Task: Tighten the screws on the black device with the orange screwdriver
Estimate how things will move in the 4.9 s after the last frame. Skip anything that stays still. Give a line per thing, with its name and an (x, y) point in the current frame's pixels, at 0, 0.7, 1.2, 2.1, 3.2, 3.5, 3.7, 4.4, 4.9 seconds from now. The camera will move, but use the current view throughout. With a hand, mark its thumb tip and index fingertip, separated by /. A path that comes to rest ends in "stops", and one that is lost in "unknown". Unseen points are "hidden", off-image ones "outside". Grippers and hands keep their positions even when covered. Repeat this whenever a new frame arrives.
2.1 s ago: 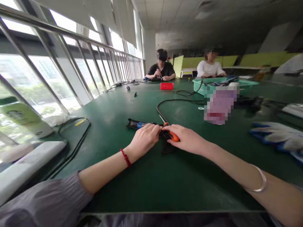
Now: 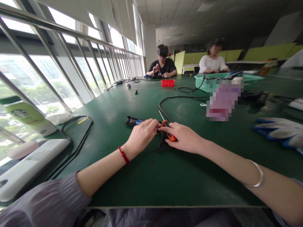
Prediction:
orange and black screwdriver: (168, 131) (168, 130) (170, 127) (182, 115) (181, 118) (180, 117) (179, 113) (181, 116) (179, 113)
left hand: (155, 128)/(157, 129) (159, 131)/(160, 133) (151, 124)/(148, 119) (151, 125)/(149, 119) (149, 126)/(150, 119) (150, 126)/(150, 119) stops
right hand: (167, 140)/(159, 130) (167, 140)/(160, 131) (169, 133)/(164, 123) (180, 118)/(182, 114) (181, 117)/(182, 112) (180, 117)/(182, 110) (182, 117)/(184, 105) (181, 116)/(184, 103) (182, 118)/(185, 102)

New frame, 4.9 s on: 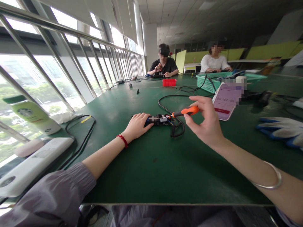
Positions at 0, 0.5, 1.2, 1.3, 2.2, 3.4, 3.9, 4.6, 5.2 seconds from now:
right hand: (185, 117)/(189, 101) (183, 118)/(185, 105) (185, 117)/(188, 102) (183, 118)/(184, 106) (183, 119)/(184, 107) (183, 120)/(184, 108) (188, 113)/(187, 117) (189, 110)/(188, 114) (187, 113)/(188, 109)

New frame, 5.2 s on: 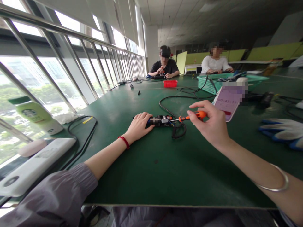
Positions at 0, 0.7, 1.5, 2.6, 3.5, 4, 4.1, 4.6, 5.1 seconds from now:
orange and black screwdriver: (188, 117) (188, 119) (188, 114) (187, 112) (189, 119) (184, 114) (185, 121) (183, 114) (178, 128)
left hand: (155, 125)/(154, 118) (158, 125)/(158, 109) (161, 134)/(173, 123) (159, 131)/(173, 122) (154, 124)/(153, 112) (152, 126)/(151, 122) (151, 127)/(149, 122) (155, 125)/(148, 123) (151, 123)/(144, 121)
right hand: (189, 114)/(190, 110) (189, 115)/(189, 109) (191, 116)/(191, 103) (191, 115)/(191, 101) (188, 115)/(188, 110) (187, 119)/(185, 106) (184, 119)/(184, 112) (187, 118)/(187, 109) (174, 133)/(170, 129)

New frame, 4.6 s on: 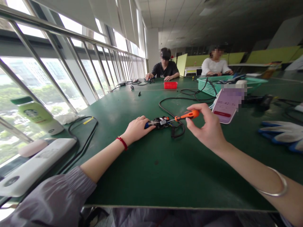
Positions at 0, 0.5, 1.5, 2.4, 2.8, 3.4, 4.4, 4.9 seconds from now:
orange and black screwdriver: (184, 116) (178, 129) (170, 138) (171, 139) (172, 140) stops
black corded device with exposed internals: (152, 124) (149, 122) (106, 114) (154, 120) (156, 120) stops
left hand: (155, 126)/(149, 125) (152, 124)/(145, 122) (111, 114)/(105, 111) (154, 123)/(151, 118) (153, 121)/(151, 114) (125, 114)/(128, 111) (123, 117)/(125, 118) (124, 125)/(127, 126)
right hand: (187, 120)/(188, 111) (175, 135)/(171, 131) (172, 145)/(166, 143) (173, 145)/(170, 148) (172, 149)/(171, 150) stops

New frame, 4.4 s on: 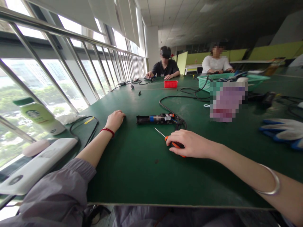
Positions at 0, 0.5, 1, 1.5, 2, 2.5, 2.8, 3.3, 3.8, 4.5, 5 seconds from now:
orange and black screwdriver: (170, 141) (171, 140) (170, 135) (179, 121) (174, 125) (175, 125) (178, 124) (177, 125) (177, 126) (176, 126) (174, 128)
left hand: (123, 116)/(125, 118) (124, 125)/(126, 125) (157, 128)/(161, 129) (155, 128)/(161, 129) (155, 127)/(159, 128) (156, 125)/(159, 125) (163, 120)/(164, 120) (165, 121)/(167, 122) (165, 122)/(168, 122) (158, 131)/(155, 130) (152, 125)/(155, 127)
right hand: (171, 150)/(169, 149) (171, 150)/(169, 148) (174, 150)/(164, 137) (181, 129)/(176, 118) (177, 137)/(171, 125) (173, 136)/(170, 123) (175, 135)/(173, 119) (174, 136)/(172, 119) (174, 136)/(172, 119) (174, 136)/(170, 127) (173, 138)/(168, 129)

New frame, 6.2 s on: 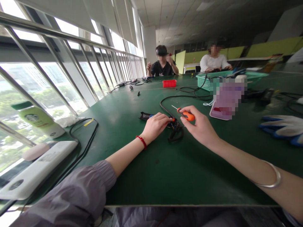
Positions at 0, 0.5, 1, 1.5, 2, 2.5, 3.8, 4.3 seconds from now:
orange and black screwdriver: (184, 113) (185, 112) (187, 117) (186, 117) (188, 116) (187, 113) (190, 120) (190, 121)
left hand: (169, 121)/(171, 121) (171, 124)/(172, 124) (165, 124)/(161, 115) (166, 125)/(162, 118) (166, 124)/(166, 114) (164, 126)/(163, 113) (166, 127)/(158, 119) (166, 127)/(158, 119)
right hand: (183, 118)/(180, 113) (184, 118)/(181, 112) (185, 119)/(186, 117) (185, 118)/(186, 117) (185, 114)/(186, 116) (187, 116)/(189, 104) (184, 120)/(187, 109) (182, 120)/(184, 114)

